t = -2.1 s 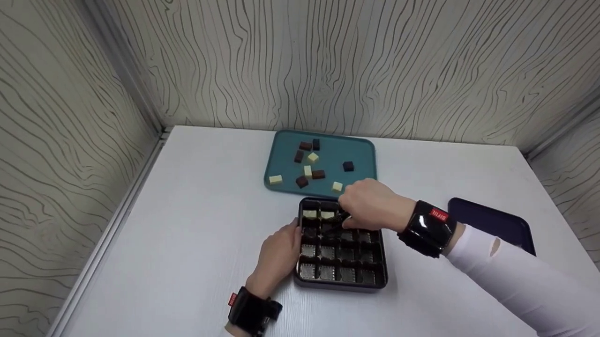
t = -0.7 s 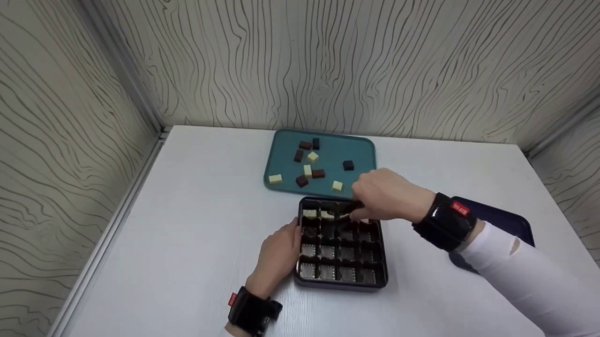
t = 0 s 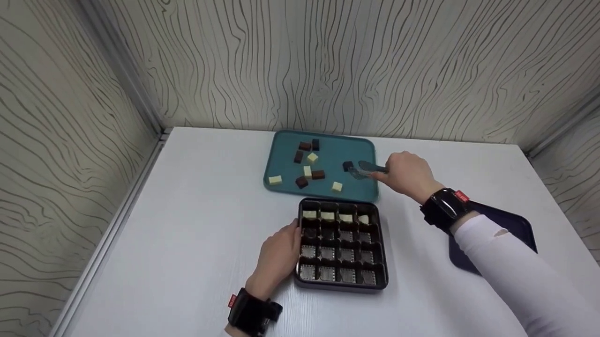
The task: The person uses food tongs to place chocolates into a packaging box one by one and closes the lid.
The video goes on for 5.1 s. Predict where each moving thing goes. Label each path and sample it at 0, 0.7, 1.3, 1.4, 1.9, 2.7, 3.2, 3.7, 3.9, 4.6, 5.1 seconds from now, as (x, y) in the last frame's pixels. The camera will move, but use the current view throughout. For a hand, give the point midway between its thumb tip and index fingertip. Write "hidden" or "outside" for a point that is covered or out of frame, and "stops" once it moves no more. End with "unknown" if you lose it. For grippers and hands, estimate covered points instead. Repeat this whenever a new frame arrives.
black food tongs: (369, 170) (356, 168) (372, 184) (373, 184) (372, 185) (372, 213) (367, 222) (356, 225) (355, 225) (355, 223) (367, 213)
dark chocolate piece: (348, 166) (347, 167) (360, 187) (360, 188) (359, 189) (352, 220) (350, 229) (347, 232) stops
right hand: (391, 189) (375, 182) (392, 198) (393, 198) (394, 197) (395, 227) (391, 234) (379, 235) (375, 235) (376, 235) (392, 223)

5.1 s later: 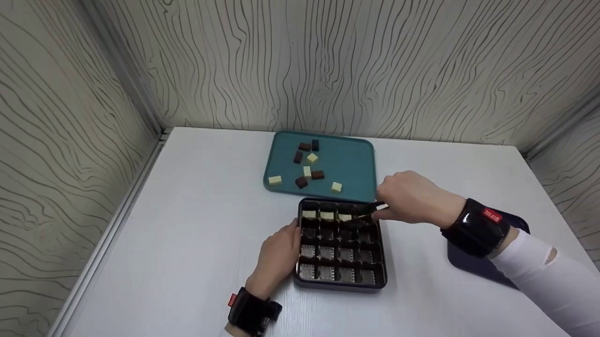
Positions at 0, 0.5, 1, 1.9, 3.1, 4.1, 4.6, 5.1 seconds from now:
black food tongs: (367, 213) (355, 191) (331, 181) (315, 184) (336, 180) (389, 221) (386, 224) (376, 224)
brown chocolate piece: (301, 183) (301, 183) (301, 183) (301, 184) (320, 186) (367, 224) (366, 230) (364, 233)
right hand: (391, 223) (378, 206) (351, 196) (336, 193) (361, 192) (414, 235) (408, 237) (397, 236)

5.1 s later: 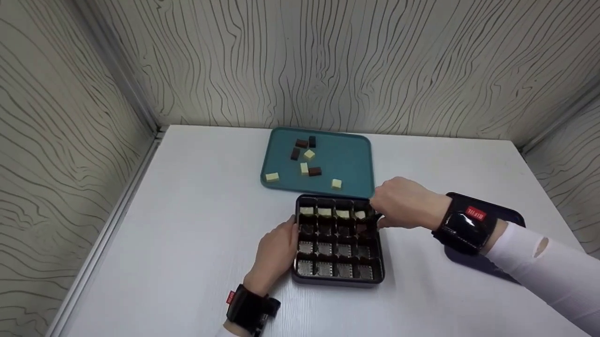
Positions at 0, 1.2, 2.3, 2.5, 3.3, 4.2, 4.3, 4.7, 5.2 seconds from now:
black food tongs: (373, 220) (372, 217) (359, 179) (356, 180) (351, 178) (352, 198) (348, 207) (329, 232) (319, 235)
white chocolate piece: (337, 183) (337, 183) (337, 183) (337, 183) (338, 180) (330, 200) (325, 210) (310, 237) (305, 242)
right hand: (394, 231) (392, 231) (380, 195) (377, 194) (372, 189) (377, 212) (374, 219) (358, 241) (342, 244)

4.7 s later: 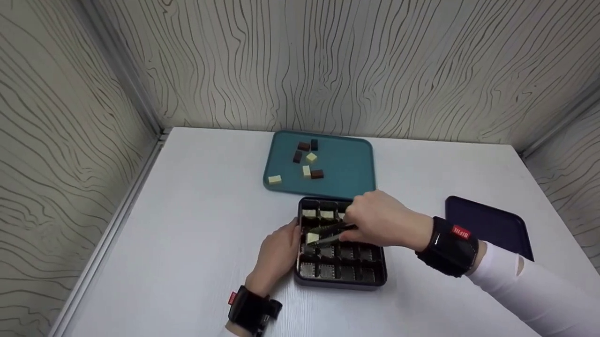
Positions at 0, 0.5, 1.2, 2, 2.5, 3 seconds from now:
black food tongs: (332, 234) (322, 237) (312, 245) (325, 231) (345, 197) (330, 171)
right hand: (360, 243) (344, 246) (325, 245) (352, 238) (370, 210) (353, 190)

